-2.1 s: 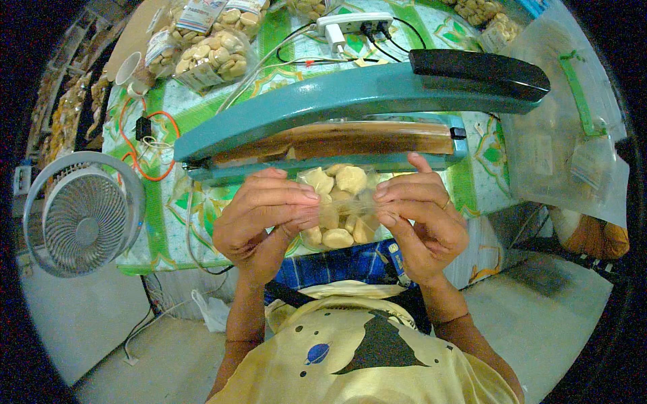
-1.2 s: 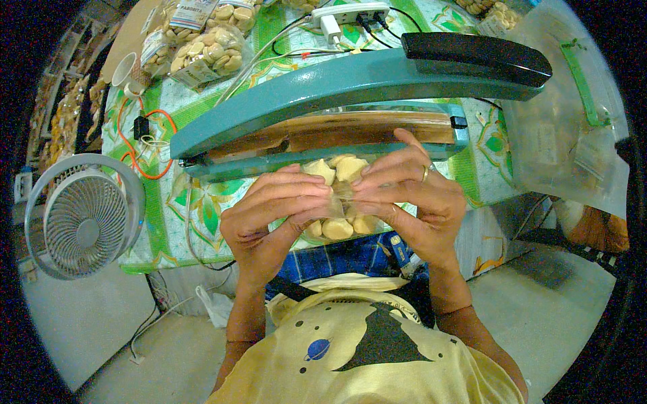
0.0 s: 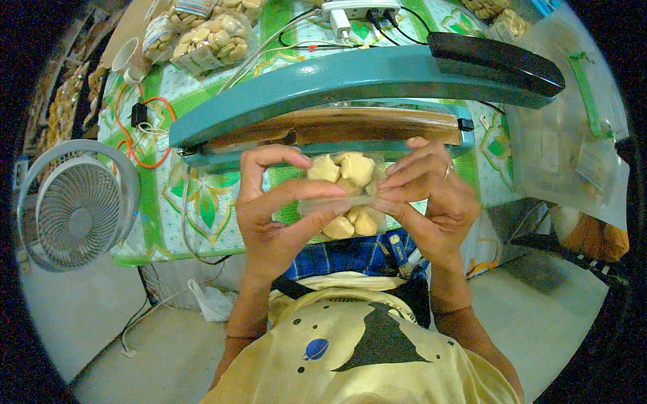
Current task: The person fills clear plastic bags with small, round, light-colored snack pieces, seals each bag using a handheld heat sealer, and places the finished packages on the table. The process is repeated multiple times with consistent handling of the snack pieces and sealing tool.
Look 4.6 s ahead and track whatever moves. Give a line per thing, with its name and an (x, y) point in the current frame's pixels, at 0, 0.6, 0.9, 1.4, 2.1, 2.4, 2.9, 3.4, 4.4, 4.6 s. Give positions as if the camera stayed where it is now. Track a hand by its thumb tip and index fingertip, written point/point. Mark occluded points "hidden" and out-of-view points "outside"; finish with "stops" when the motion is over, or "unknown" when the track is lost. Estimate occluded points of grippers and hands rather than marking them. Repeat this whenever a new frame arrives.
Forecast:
clear Paborita bag of round biscuits: (344, 194) (345, 195) (344, 197) (342, 198) (364, 201) (353, 193) (361, 194) (358, 184) (354, 201) (355, 200)
teal heat sealer with black handle: (342, 106) (342, 106) (342, 106) (342, 106) (342, 106) (342, 106) (342, 106) (342, 106) (337, 124) (336, 125)
left hand: (336, 202)/(331, 181) (328, 209)/(322, 188) (336, 203)/(334, 177) (335, 194)/(333, 181) (304, 199)/(373, 189) (293, 184)/(375, 174) unknown
right hand: (370, 208)/(387, 198) (372, 210)/(378, 188) (360, 204)/(343, 180) (363, 204)/(350, 182) (357, 136)/(357, 131) (361, 131)/(357, 103) (388, 126)/(378, 103) outside (409, 86)/(408, 98) (409, 87)/(409, 98)

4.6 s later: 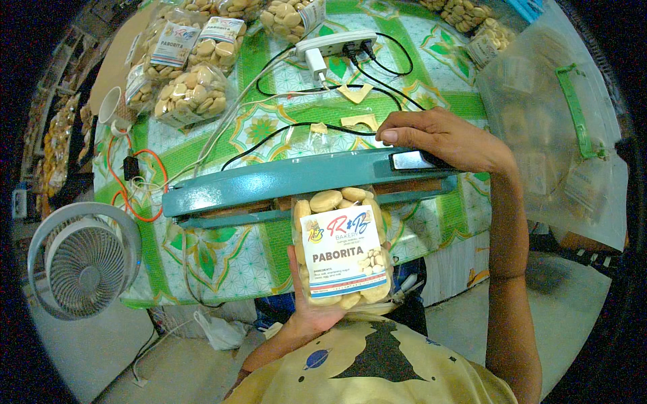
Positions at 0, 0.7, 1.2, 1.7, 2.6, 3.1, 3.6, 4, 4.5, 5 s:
clear Paborita bag of round biscuits: (342, 247) (344, 246) (344, 247) (340, 248) (343, 280) (313, 266) (323, 260) (328, 251) (98, 63) outside
teal heat sealer with black handle: (315, 186) (311, 185) (312, 184) (314, 184) (321, 163) stops
left hand: (283, 243)/(348, 220) (290, 247)/(350, 233) (290, 248)/(351, 231) (284, 245)/(348, 221) (287, 256)/(346, 238) (316, 290)/(304, 254) (305, 270)/(304, 260) (343, 300)/(287, 223) (94, 67)/(95, 57) outside
right hand: (386, 138)/(389, 142) (389, 136)/(387, 142) (388, 136)/(387, 142) (388, 134)/(388, 136) (345, 255)/(335, 241) (329, 286)/(318, 271) (369, 255)/(364, 246) (380, 235)/(375, 238) (363, 225)/(362, 227) (359, 229)/(358, 228)

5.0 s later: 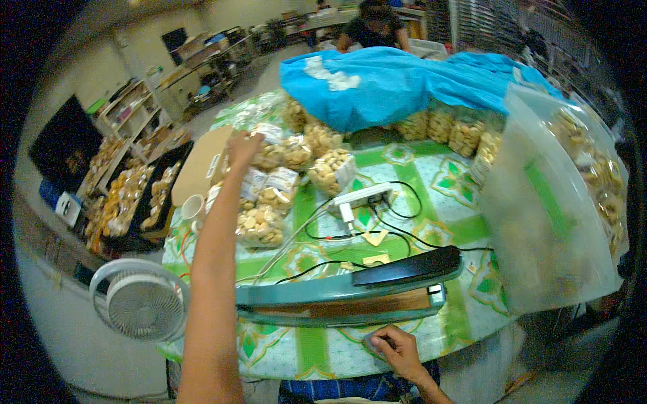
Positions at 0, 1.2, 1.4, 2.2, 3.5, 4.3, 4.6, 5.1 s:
clear Paborita bag of round biscuits: (487, 157) (453, 165) (412, 143) (112, 243) (337, 324) (363, 352) (362, 350) (339, 357)
left hand: (263, 139)/(247, 132) (461, 127)/(460, 123) (421, 84)/(420, 83) (72, 184)/(69, 171) (317, 363)/(318, 361) (299, 360)/(308, 323) (328, 379)/(324, 367) (309, 363)/(305, 364)
right hand: (373, 339)/(373, 339) (369, 338)/(367, 334) (367, 338)/(365, 334) (325, 363)/(325, 362) (334, 382)/(364, 307) (348, 386)/(370, 318) (339, 382)/(355, 321) (335, 382)/(344, 324)

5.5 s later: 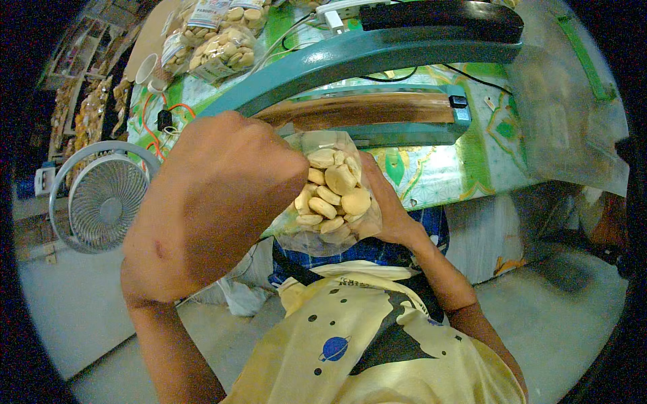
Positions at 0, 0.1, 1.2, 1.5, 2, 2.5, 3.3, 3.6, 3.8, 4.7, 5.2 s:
clear Paborita bag of round biscuits: (329, 192) (329, 192) (337, 194) (341, 192) (344, 192) (346, 188) (336, 192) (340, 187) (337, 184) (338, 175) (338, 174)
left hand: (269, 182)/(265, 182) (277, 185)/(273, 188) (300, 179)/(310, 164) (312, 184)/(322, 172) (329, 186)/(338, 173) (316, 198)/(328, 186) (295, 158)/(308, 146) (301, 148)/(307, 144) (305, 188)/(312, 172) (330, 204)/(321, 192) (328, 199)/(318, 191)
right hand: (338, 227)/(344, 147) (339, 227)/(343, 147) (337, 229)/(343, 147) (337, 229)/(342, 149) (339, 226)/(343, 150) (342, 226)/(344, 149) (360, 160)/(351, 149) (374, 146)/(375, 140) (375, 181)/(373, 171) (361, 210)/(373, 203) (361, 208)/(373, 201)

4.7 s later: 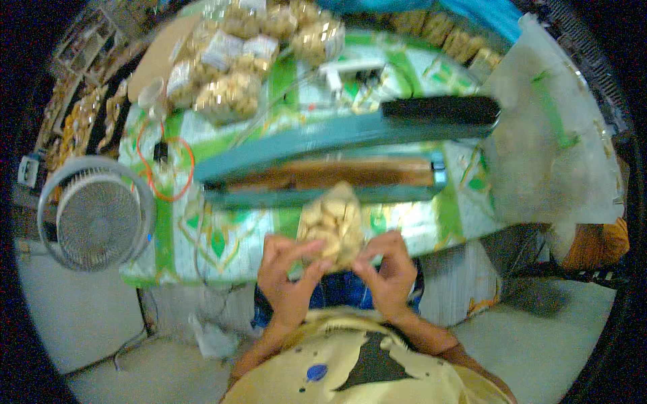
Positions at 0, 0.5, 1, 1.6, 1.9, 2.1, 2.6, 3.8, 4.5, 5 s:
clear Paborita bag of round biscuits: (332, 228) (331, 227) (331, 227) (334, 233) (336, 229) (338, 231) (345, 230) (346, 233) (344, 234) (341, 231)
left hand: (323, 254)/(316, 243) (321, 250)/(312, 242) (322, 243)/(316, 232) (320, 239)/(316, 230) (322, 237)/(317, 228) (323, 243)/(317, 232) (329, 248)/(327, 234) (343, 238)/(338, 218) (326, 235)/(323, 224) (331, 229)/(331, 223)
right hand: (351, 260)/(362, 253) (350, 258)/(361, 252) (345, 246)/(352, 233) (358, 240)/(362, 235) (357, 235)/(361, 227) (360, 238)/(363, 229) (364, 241)/(369, 233) (367, 231)/(374, 226) (357, 240)/(354, 224) (357, 233)/(352, 225)

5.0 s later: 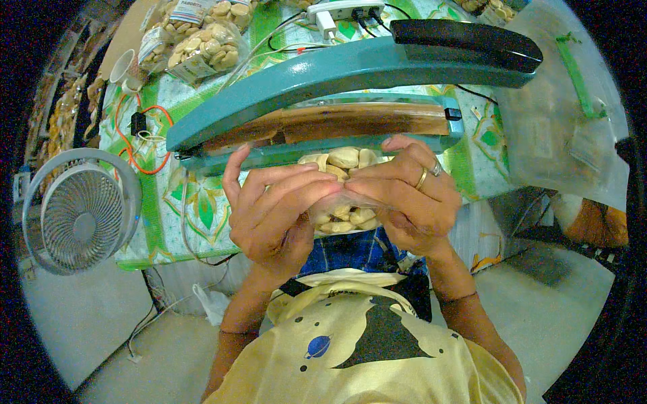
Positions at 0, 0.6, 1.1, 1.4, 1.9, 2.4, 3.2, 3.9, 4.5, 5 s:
clear Paborita bag of round biscuits: (342, 192) (352, 247) (360, 192) (354, 191) (357, 181) (351, 179) (356, 187) (356, 184) (341, 188) (344, 189)
teal heat sealer with black handle: (332, 101) (332, 101) (332, 101) (332, 101) (332, 101) (331, 104) (323, 124) (324, 126) (330, 133) (327, 133)
left hand: (330, 190)/(329, 183) (307, 225)/(360, 195) (294, 184)/(377, 173) (299, 172)/(377, 160) (294, 169)/(372, 156) (294, 169)/(371, 156) (302, 171)/(375, 165) (299, 167)/(373, 158) (290, 168)/(370, 163) (298, 171)/(370, 165)
right hand: (362, 193)/(356, 185) (372, 225)/(372, 210) (348, 122)/(345, 120) (365, 120)/(359, 92) (387, 113)/(379, 97) (424, 22)/(439, 42) (397, 69)/(386, 77) (393, 75)/(382, 87) (395, 76)/(379, 78) (389, 78)/(381, 83)

